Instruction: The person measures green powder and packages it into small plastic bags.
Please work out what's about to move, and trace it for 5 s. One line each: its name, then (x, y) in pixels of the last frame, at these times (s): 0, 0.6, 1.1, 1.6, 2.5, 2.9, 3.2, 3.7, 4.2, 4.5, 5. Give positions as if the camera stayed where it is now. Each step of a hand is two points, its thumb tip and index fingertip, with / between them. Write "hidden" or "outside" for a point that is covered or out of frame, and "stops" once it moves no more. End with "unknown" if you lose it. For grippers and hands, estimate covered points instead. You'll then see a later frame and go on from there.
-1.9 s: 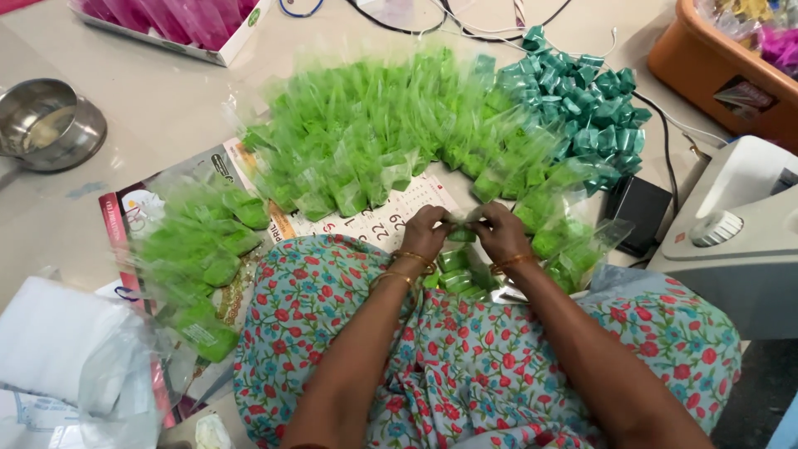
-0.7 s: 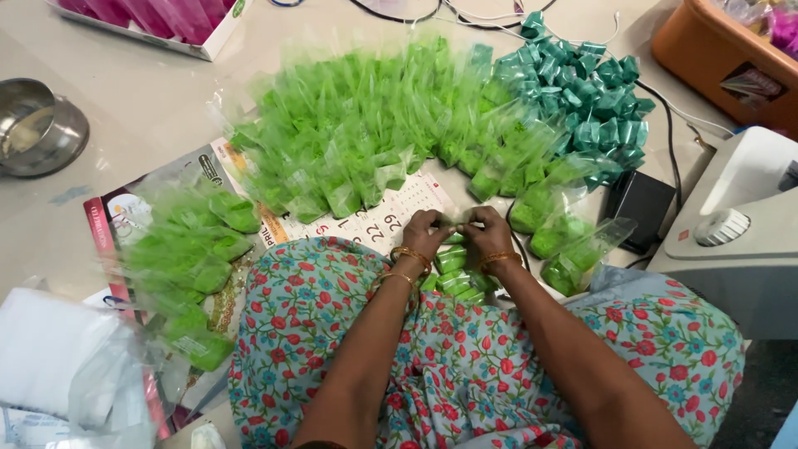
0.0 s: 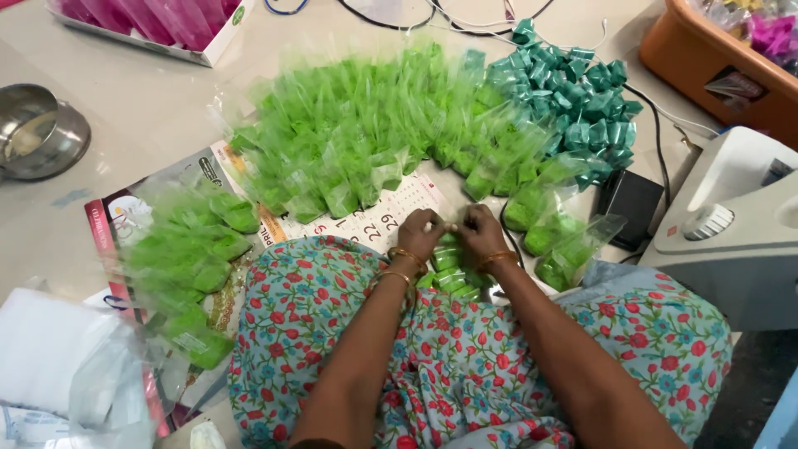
left hand: (450, 226)/(436, 223) (440, 213)/(440, 203) (449, 215)/(445, 215) (443, 211)/(442, 211) (445, 219)/(445, 212) (442, 220)/(446, 214) (440, 213)/(443, 218) (441, 224)/(441, 218) (445, 238)/(440, 226) (440, 231)/(440, 230) (440, 232)/(441, 230)
right hand: (454, 227)/(466, 221) (464, 212)/(462, 204) (468, 214)/(462, 208) (462, 214)/(465, 204) (468, 221)/(463, 217) (469, 217)/(465, 207) (469, 218)/(467, 212) (458, 227)/(459, 216) (456, 232)/(457, 225) stops

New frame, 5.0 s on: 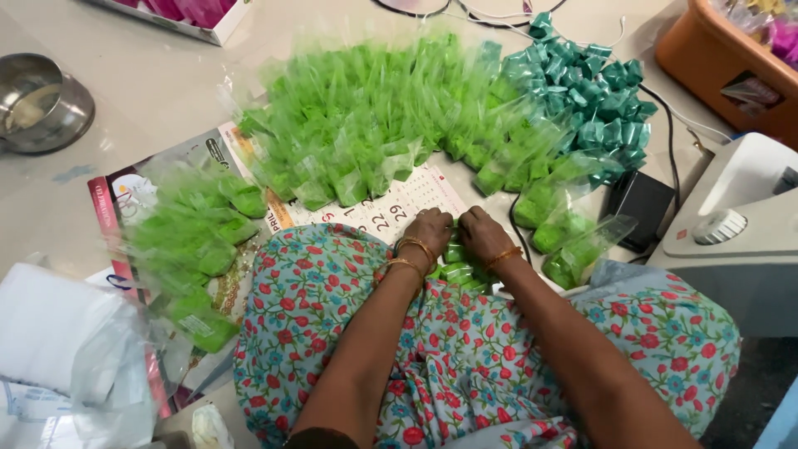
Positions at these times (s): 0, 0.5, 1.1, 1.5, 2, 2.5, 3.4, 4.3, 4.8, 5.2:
small green powder packet: (455, 232) (460, 230) (468, 229) (471, 235) (468, 232) (451, 249) stops
small green powder packet: (487, 180) (487, 180) (487, 180) (487, 180) (487, 180) (487, 180) (493, 220) (456, 208) (468, 218) (480, 225)
metal stapler: (511, 277) (512, 272) (489, 228) (478, 228) (492, 237) (521, 261) stops
left hand: (448, 227)/(448, 225) (450, 229)/(451, 227) (460, 233)/(460, 228) (461, 234)/(464, 228) (457, 230)/(460, 225) (449, 230)/(444, 228) (461, 238)/(455, 202) (449, 197)/(460, 187) (461, 203)/(475, 198) (473, 212)/(482, 209)
right hand: (462, 228)/(465, 223) (509, 278)/(523, 262) (485, 242)/(488, 208) (480, 237)/(479, 220) (487, 250)/(492, 221) (503, 179)/(519, 146) (493, 215)/(497, 214) (488, 201)/(484, 186) (501, 201)/(495, 190) (498, 201)/(500, 192)

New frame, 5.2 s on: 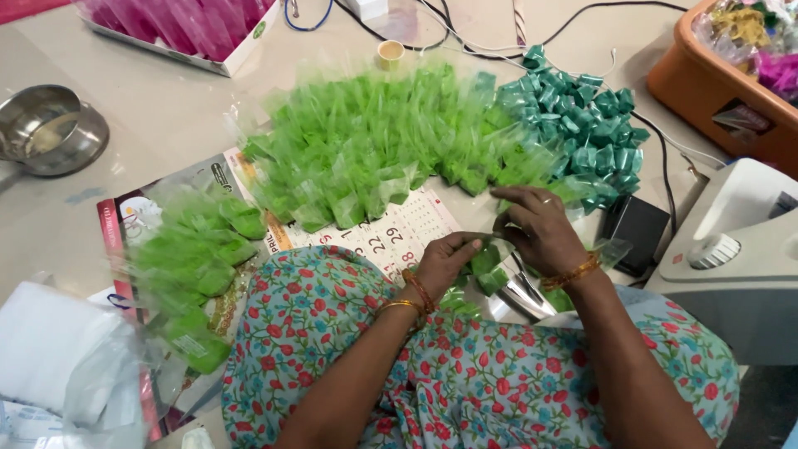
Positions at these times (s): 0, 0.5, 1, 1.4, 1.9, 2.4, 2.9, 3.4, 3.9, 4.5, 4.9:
small green powder packet: (484, 258) (489, 271) (481, 255) (466, 247) (477, 263) (464, 248) (460, 252) (455, 251) (460, 243) (457, 253) (456, 256)
left hand: (478, 244)/(487, 240) (483, 249)/(497, 250) (467, 233)/(477, 230) (449, 222)/(468, 215) (464, 234)/(477, 233) (455, 226)/(463, 216) (460, 233)/(461, 231) (456, 230)/(453, 230) (448, 240)/(447, 234) (452, 247)/(445, 242) (448, 248)/(444, 245)
right hand: (502, 235)/(504, 226) (496, 236)/(506, 229) (532, 192)/(535, 189) (484, 234)/(486, 229) (485, 232)/(492, 213) (473, 242)/(483, 223) (488, 227)/(495, 216) (466, 244)/(471, 230) (472, 240)/(475, 231) (465, 250)/(468, 239) (464, 249)/(472, 242)

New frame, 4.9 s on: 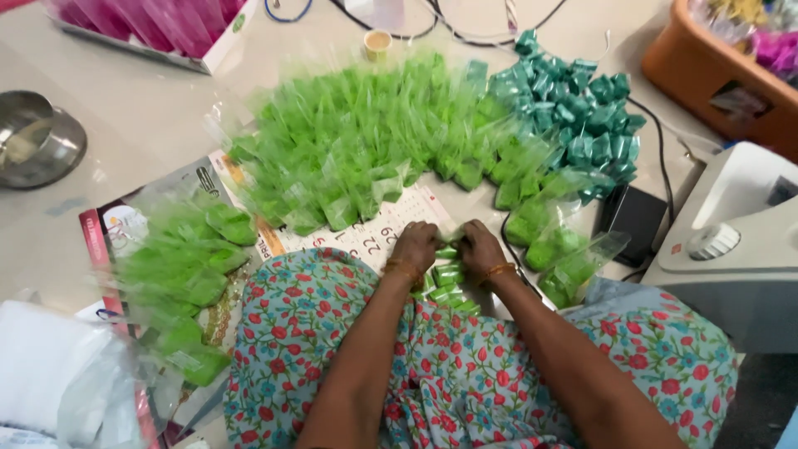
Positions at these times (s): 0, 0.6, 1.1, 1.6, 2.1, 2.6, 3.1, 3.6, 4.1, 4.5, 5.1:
left hand: (438, 240)/(434, 238) (443, 222)/(442, 220) (434, 220)/(442, 220) (436, 225)/(433, 213) (434, 221)/(434, 216) (439, 229)/(439, 225) (434, 228)/(437, 222) (443, 228)/(443, 225) (440, 226)/(439, 226) (439, 231)/(437, 225) (432, 237)/(441, 233)
right hand: (455, 241)/(463, 233) (459, 221)/(460, 219) (465, 222)/(459, 219) (454, 225)/(453, 210) (462, 223)/(461, 223) (465, 228)/(461, 227) (460, 228)/(458, 220) (465, 223)/(463, 219) (469, 233)/(460, 231) (457, 233)/(458, 225) (456, 240)/(455, 231)

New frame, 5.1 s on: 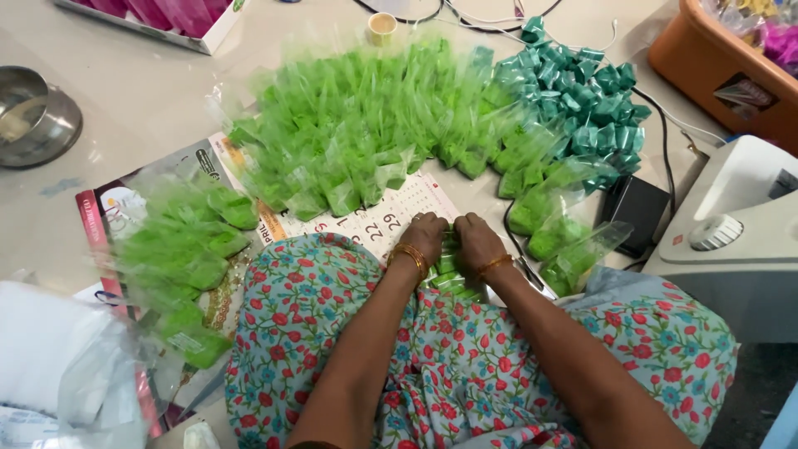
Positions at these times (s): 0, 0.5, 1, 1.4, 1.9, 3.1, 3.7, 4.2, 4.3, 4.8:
small green powder packet: (450, 236) (450, 236) (450, 234) (453, 233) (450, 239) (433, 267) hidden hidden hidden hidden
small green powder packet: (525, 217) (525, 217) (525, 217) (525, 217) (525, 217) (518, 218) (468, 215) (446, 230) (446, 230) (453, 233)
metal stapler: hidden (523, 294) (490, 241) (488, 234) (460, 242) (509, 289) stops
left hand: (436, 234)/(444, 230) (440, 236)/(440, 231) (440, 237)/(440, 232) (442, 235)/(442, 231) (443, 235)/(446, 231) (438, 239)/(435, 238) (452, 247)/(439, 205) (441, 211)/(451, 204) (441, 209)/(452, 202) (449, 212)/(458, 203)
right hand: (460, 237)/(459, 228) (516, 278)/(530, 253) (472, 235)/(484, 202) (488, 209)/(479, 215) (465, 250)/(463, 212) (522, 210)/(528, 202) (477, 216)/(479, 211) (476, 203)/(485, 189) (477, 206)/(483, 180) (484, 205)/(490, 198)

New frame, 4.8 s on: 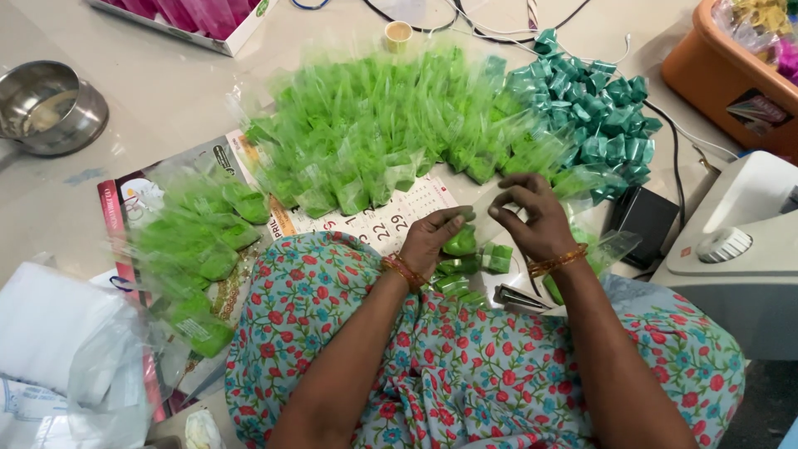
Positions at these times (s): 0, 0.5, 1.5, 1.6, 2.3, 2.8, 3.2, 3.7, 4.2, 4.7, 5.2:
small green powder packet: (460, 241) (467, 249) (487, 257) (487, 257) (467, 240) (461, 237) (461, 243) (464, 230) (465, 232) (464, 232) (454, 240)
left hand: (457, 219)/(467, 211) (465, 221)/(475, 222) (477, 234)/(479, 234) (479, 233)/(481, 232) (464, 218)/(470, 213) (448, 211)/(455, 208) (465, 221)/(463, 218) (453, 221)/(450, 212) (459, 230)/(456, 224) (456, 239)/(447, 232) (450, 232)/(443, 228)
right hand: (493, 213)/(499, 206) (494, 221)/(498, 213) (493, 208)/(500, 203) (492, 210)/(499, 207) (477, 223)/(488, 212) (483, 217)/(483, 213) (470, 232)/(476, 216) (475, 224)/(481, 221) (474, 223)/(478, 225) (476, 223)/(480, 223) (469, 232)/(476, 228)

